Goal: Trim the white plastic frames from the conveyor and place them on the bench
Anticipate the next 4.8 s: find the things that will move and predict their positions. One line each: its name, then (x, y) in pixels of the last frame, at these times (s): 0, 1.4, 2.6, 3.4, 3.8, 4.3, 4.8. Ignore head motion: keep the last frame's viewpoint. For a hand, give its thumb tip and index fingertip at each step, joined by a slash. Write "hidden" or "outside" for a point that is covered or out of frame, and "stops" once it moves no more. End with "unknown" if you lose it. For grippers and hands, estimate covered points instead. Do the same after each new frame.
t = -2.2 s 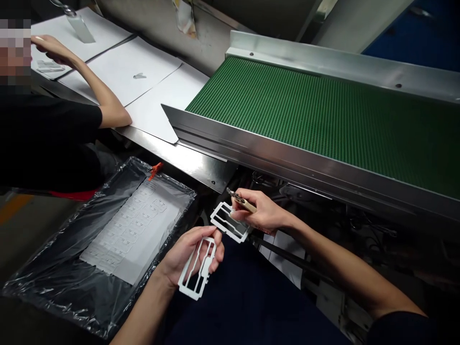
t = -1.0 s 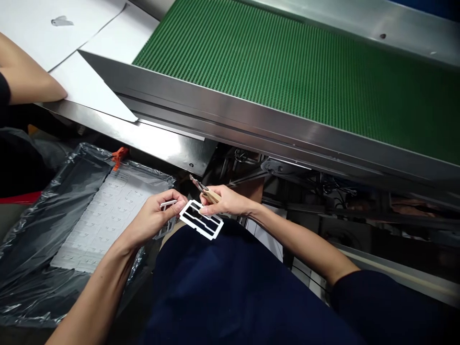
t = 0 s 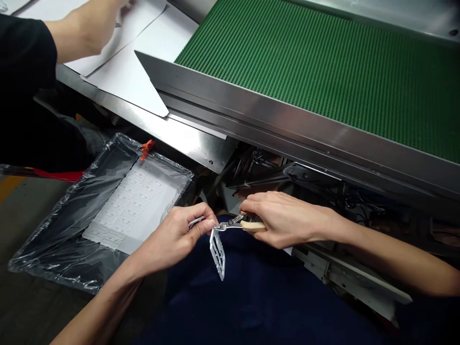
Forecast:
wooden-handled cutting pliers: (243, 224) (264, 203) (251, 214) (247, 199) (240, 198) (236, 198) (241, 191)
white plastic frame: (196, 222) (210, 225) (213, 237) (206, 202) (205, 202) (204, 204) (207, 208)
white plastic frame: (217, 253) (222, 248) (220, 235) (207, 197) (207, 197) (207, 201) (222, 195)
left hand: (216, 221)/(212, 230) (225, 217)/(229, 219) (221, 207)/(234, 211) (194, 174)/(207, 172) (192, 174)/(205, 172) (189, 176)/(208, 174) (200, 174)/(215, 177)
right hand: (257, 229)/(255, 225) (264, 210)/(275, 214) (259, 217)/(262, 216) (236, 212)/(239, 212) (228, 213)/(231, 209) (220, 210)/(225, 207) (233, 201)/(229, 203)

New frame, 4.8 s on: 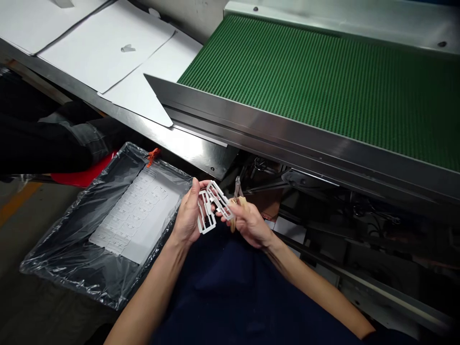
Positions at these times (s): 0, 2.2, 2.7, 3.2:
white plastic frame: (205, 213) hidden hidden (188, 188)
white plastic frame: (220, 200) hidden hidden (189, 186)

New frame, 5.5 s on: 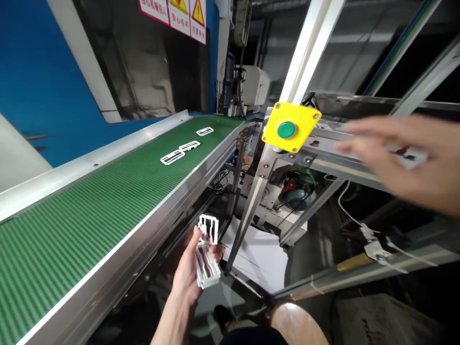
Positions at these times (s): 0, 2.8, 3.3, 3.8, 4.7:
white plastic frame: (207, 266) hidden hidden outside hidden
white plastic frame: (208, 230) hidden hidden outside hidden
white plastic frame: (172, 157) (172, 157) (166, 160) (133, 174) hidden

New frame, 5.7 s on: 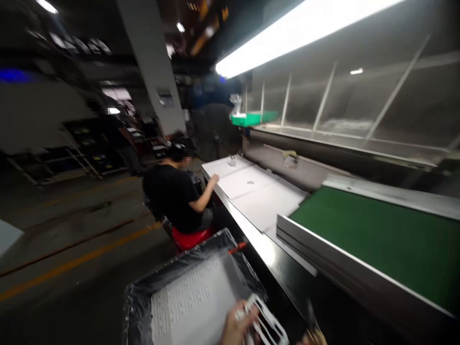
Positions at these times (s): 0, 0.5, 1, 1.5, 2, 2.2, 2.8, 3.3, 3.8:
wooden-handled cutting pliers: (314, 328) (324, 332) (333, 336) outside outside outside outside outside outside
white plastic frame: hidden outside outside outside outside outside (264, 321) outside outside
white plastic frame: hidden outside outside outside outside outside (264, 319) outside outside
white plastic frame: (266, 322) (264, 321) (278, 340) outside outside outside outside outside outside
left hand: (254, 293)/(255, 301) (267, 309)/(265, 309) (283, 324)/(280, 323) (278, 318)/(282, 326) (277, 318)/(278, 327) (284, 325)/(279, 332) (285, 329)/(278, 337) outside outside
right hand: (294, 318)/(286, 306) (311, 338)/(310, 344) (316, 342)/outside outside outside outside outside outside outside

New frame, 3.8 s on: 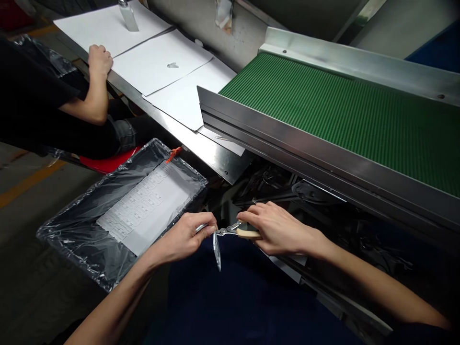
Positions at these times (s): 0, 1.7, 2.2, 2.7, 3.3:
wooden-handled cutting pliers: (239, 230) hidden hidden (408, 290) (269, 214)
white plastic frame: (201, 228) hidden hidden (275, 199) (228, 219)
white plastic frame: (201, 227) hidden hidden (275, 199) (230, 218)
white plastic frame: (217, 249) hidden hidden (275, 199) (231, 216)

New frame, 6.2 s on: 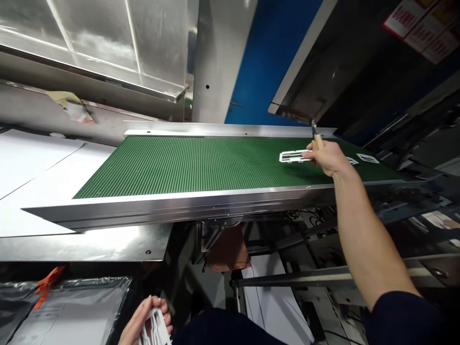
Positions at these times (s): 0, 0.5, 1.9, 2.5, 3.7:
wooden-handled cutting pliers: (317, 139) (196, 257) (203, 256) (192, 291) (208, 315)
white plastic frame: (154, 331) outside outside outside outside
white plastic frame: (155, 330) outside outside outside outside
white plastic frame: (157, 329) outside outside outside outside
white plastic frame: (295, 156) (188, 304) (183, 294) (180, 333) outside
left hand: (160, 297)/(158, 303) (163, 306)/(174, 308) (170, 315)/(174, 322) (166, 312)/(164, 325) (172, 343)/outside
right hand: (299, 154)/(306, 150) (189, 289)/(191, 278) (188, 278)/(193, 271) (183, 314)/(186, 307) (222, 305)/(218, 304)

